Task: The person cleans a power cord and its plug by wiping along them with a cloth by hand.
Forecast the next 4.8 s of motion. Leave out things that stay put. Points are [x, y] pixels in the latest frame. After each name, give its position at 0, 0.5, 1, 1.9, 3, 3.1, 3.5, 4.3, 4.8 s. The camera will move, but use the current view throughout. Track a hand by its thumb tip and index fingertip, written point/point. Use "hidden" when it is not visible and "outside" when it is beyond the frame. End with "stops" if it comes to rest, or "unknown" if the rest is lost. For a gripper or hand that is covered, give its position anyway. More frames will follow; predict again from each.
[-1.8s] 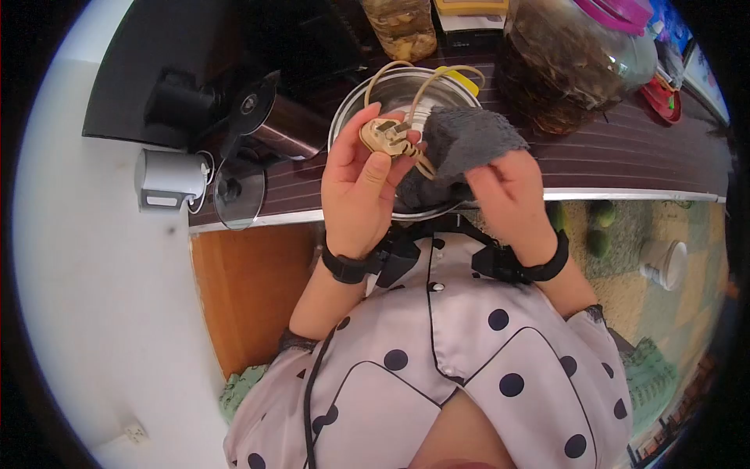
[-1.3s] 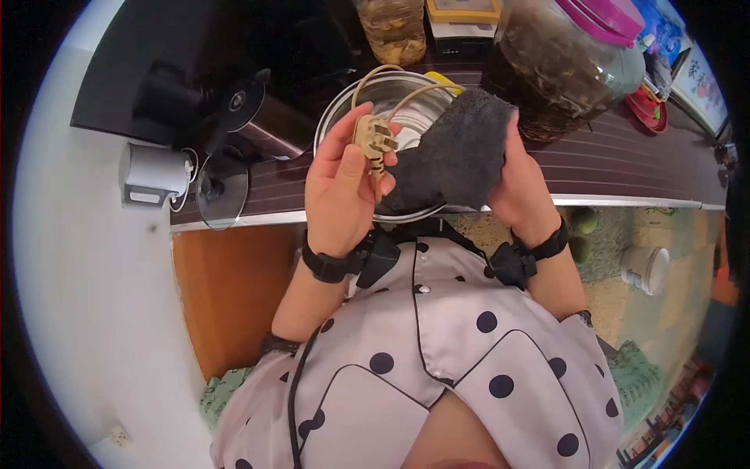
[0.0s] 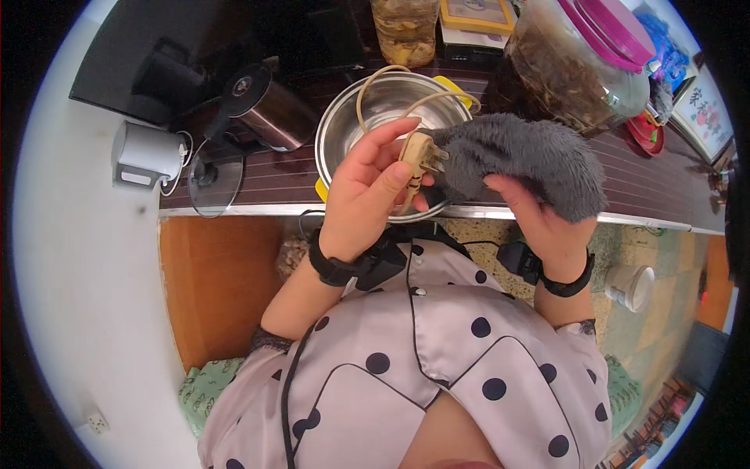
beige power cord with plug: [417, 155] [426, 175] [444, 187] [442, 192] [401, 140] [407, 142] [351, 125] [371, 168] [366, 149]
dark gray cloth: [521, 161] [503, 148] [478, 138] [467, 147] [473, 142] [472, 141] [478, 141] [441, 153] [430, 150]
left hand: [407, 164]/[411, 120] [428, 178]/[429, 130] [441, 188]/[449, 173] [434, 188]/[445, 173] [375, 138]/[396, 105] [384, 145]/[401, 107] [319, 125]/[352, 100] [355, 150]/[374, 148] [321, 138]/[367, 132]
right hand: [496, 179]/[510, 143] [464, 181]/[467, 147] [481, 191]/[484, 161] [486, 196]/[497, 172] [432, 169]/[438, 137] [431, 165]/[439, 132] [461, 144]/[463, 126] [396, 180]/[388, 147] [406, 169]/[396, 135]

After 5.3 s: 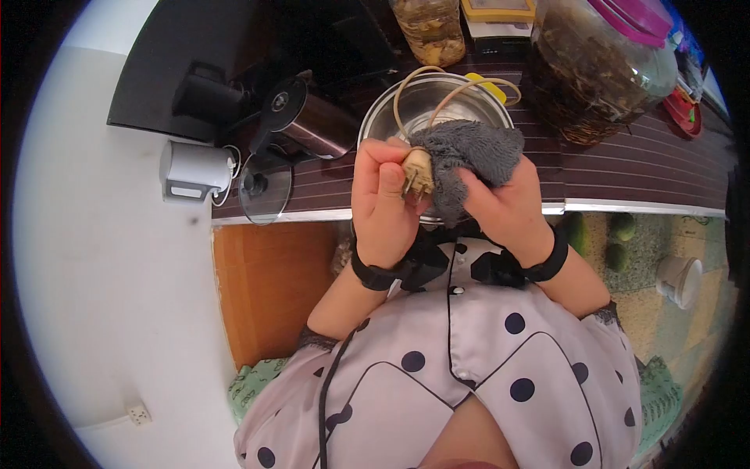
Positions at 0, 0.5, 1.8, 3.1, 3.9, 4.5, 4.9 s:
beige power cord with plug: [417, 169] [436, 193] [415, 174] [426, 174] [432, 188] [443, 171] [424, 171]
dark gray cloth: [466, 156] [481, 158] [465, 169] [476, 171] [484, 179] [483, 169] [473, 171]
left hand: [384, 163]/[402, 155] [437, 189]/[424, 174] [404, 152]/[362, 124] [403, 153]/[438, 136] [423, 172]/[454, 155] [446, 181]/[464, 155] [396, 142]/[426, 131]
right hand: [456, 176]/[439, 148] [474, 176]/[460, 148] [450, 187]/[432, 164] [457, 198]/[449, 164] [458, 201]/[458, 177] [462, 183]/[456, 162] [464, 188]/[451, 162]

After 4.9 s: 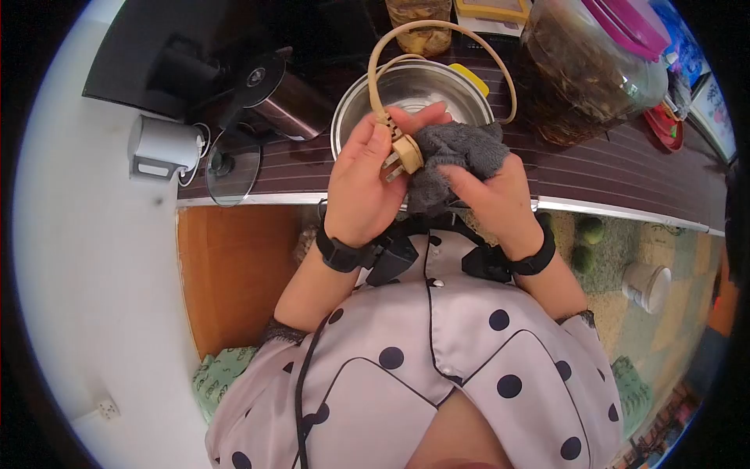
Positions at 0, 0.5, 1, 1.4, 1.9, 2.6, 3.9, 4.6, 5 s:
beige power cord with plug: [404, 151] [421, 142] [423, 147] [416, 163] [426, 150] [418, 150] [418, 150] [426, 146] [430, 147]
left hand: [378, 119]/[410, 111] [421, 152]/[438, 135] [420, 155]/[438, 139] [407, 147]/[431, 130] [415, 148]/[442, 139] [407, 151]/[430, 156] [404, 139]/[424, 147] [420, 152]/[437, 152] [424, 153]/[436, 154]
right hand: [444, 173]/[433, 145] [444, 167]/[440, 146] [447, 169]/[440, 149] [453, 172]/[442, 155] [431, 178]/[424, 148] [436, 156]/[425, 144] [443, 158]/[432, 154] [444, 159]/[432, 156] [434, 167]/[424, 157]

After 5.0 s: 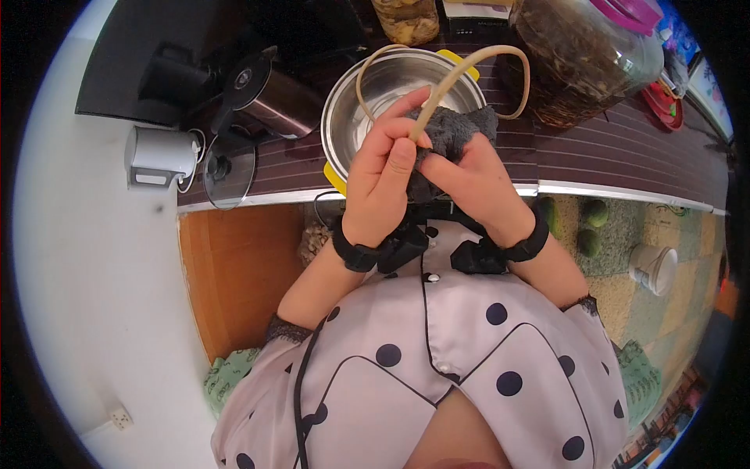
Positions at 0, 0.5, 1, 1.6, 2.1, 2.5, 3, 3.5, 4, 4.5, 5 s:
beige power cord with plug: [415, 135] [402, 152] [399, 149] [396, 152] [421, 133] [425, 147] [436, 160] [433, 152] [449, 145] [433, 154] [430, 166]
dark gray cloth: [452, 135] [447, 139] [446, 139] [451, 132] [462, 130] [472, 137] [481, 140] [477, 139] [495, 137] [491, 143] [489, 149]
left hand: [408, 142]/[423, 142] [378, 134]/[406, 156] [383, 145]/[408, 165] [407, 168]/[406, 144] [417, 162]/[410, 145] [430, 196]/[420, 178] [444, 230]/[444, 212] [439, 222]/[434, 196] [444, 197]/[438, 160] [434, 184]/[427, 116] [434, 200]/[428, 136]
right hand: [423, 155]/[412, 146] [429, 156]/[417, 149] [425, 146]/[412, 144] [414, 184]/[402, 150] [436, 159]/[430, 131] [447, 167]/[443, 133] [456, 177]/[450, 140] [453, 178]/[448, 137] [465, 171]/[466, 126] [462, 171]/[459, 135] [467, 186]/[459, 148]

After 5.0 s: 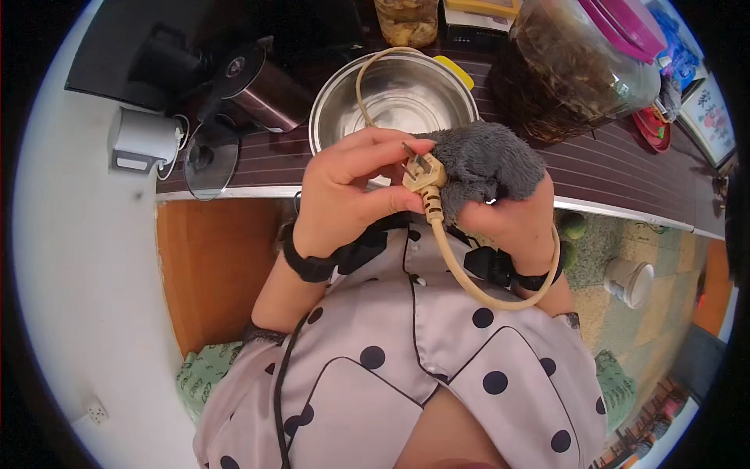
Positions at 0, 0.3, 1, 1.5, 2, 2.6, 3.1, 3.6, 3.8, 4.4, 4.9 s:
beige power cord with plug: [424, 174] [424, 172] [424, 166] [427, 191] [428, 207] [422, 194] [431, 190] [416, 158] [392, 133] [413, 158] [417, 170]
dark gray cloth: [484, 161] [481, 156] [481, 152] [479, 149] [466, 159] [463, 156] [484, 156] [471, 138] [450, 168] [468, 153] [464, 142]
left hand: [425, 208]/[425, 143] [423, 209]/[420, 143] [422, 195]/[424, 136] [429, 214]/[432, 174] [426, 228]/[423, 193] [425, 221]/[425, 182] [434, 221]/[435, 171] [422, 182]/[415, 145] [403, 158]/[388, 115] [416, 182]/[407, 140] [400, 146]/[417, 155]
right hand: [458, 195]/[454, 158] [458, 192]/[452, 157] [470, 183]/[455, 152] [466, 178]/[452, 151] [468, 189]/[457, 168] [458, 193]/[452, 173] [479, 182]/[461, 157] [468, 156]/[452, 136] [454, 182]/[438, 160] [445, 181]/[441, 148] [464, 150]/[453, 134]

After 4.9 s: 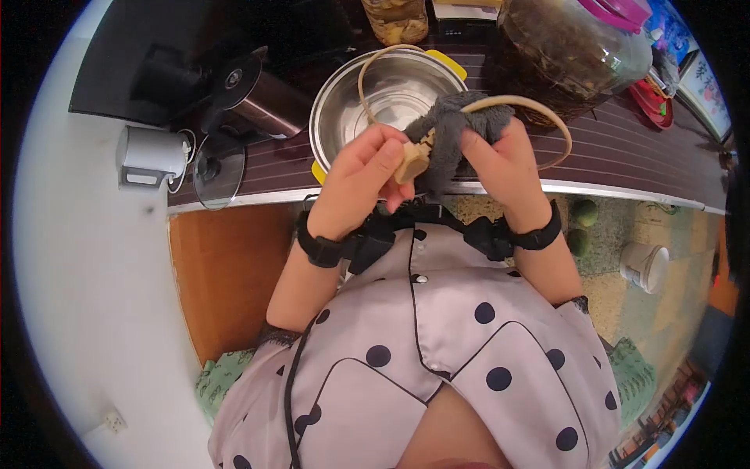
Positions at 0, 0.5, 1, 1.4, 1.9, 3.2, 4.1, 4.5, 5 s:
beige power cord with plug: [411, 161] [419, 152] [422, 154] [428, 91] [415, 105] [395, 137] [393, 141] [395, 127] [394, 135]
dark gray cloth: [455, 129] [449, 118] [452, 119] [433, 129] [429, 133] [428, 130] [428, 132] [426, 128] [426, 134]
left hand: [391, 138]/[411, 146] [395, 127]/[428, 149] [410, 135]/[436, 143] [389, 135]/[418, 135] [386, 131]/[424, 137] [373, 127]/[402, 143] [357, 123]/[411, 133] [361, 131]/[406, 139] [363, 131]/[406, 135]
right hand: [456, 137]/[444, 122] [439, 129]/[431, 123] [425, 126]/[432, 113] [406, 147]/[405, 131] [407, 149]/[410, 138] [402, 147]/[396, 141] [409, 143]/[402, 147] [393, 153]/[390, 142] [392, 157]/[398, 148]

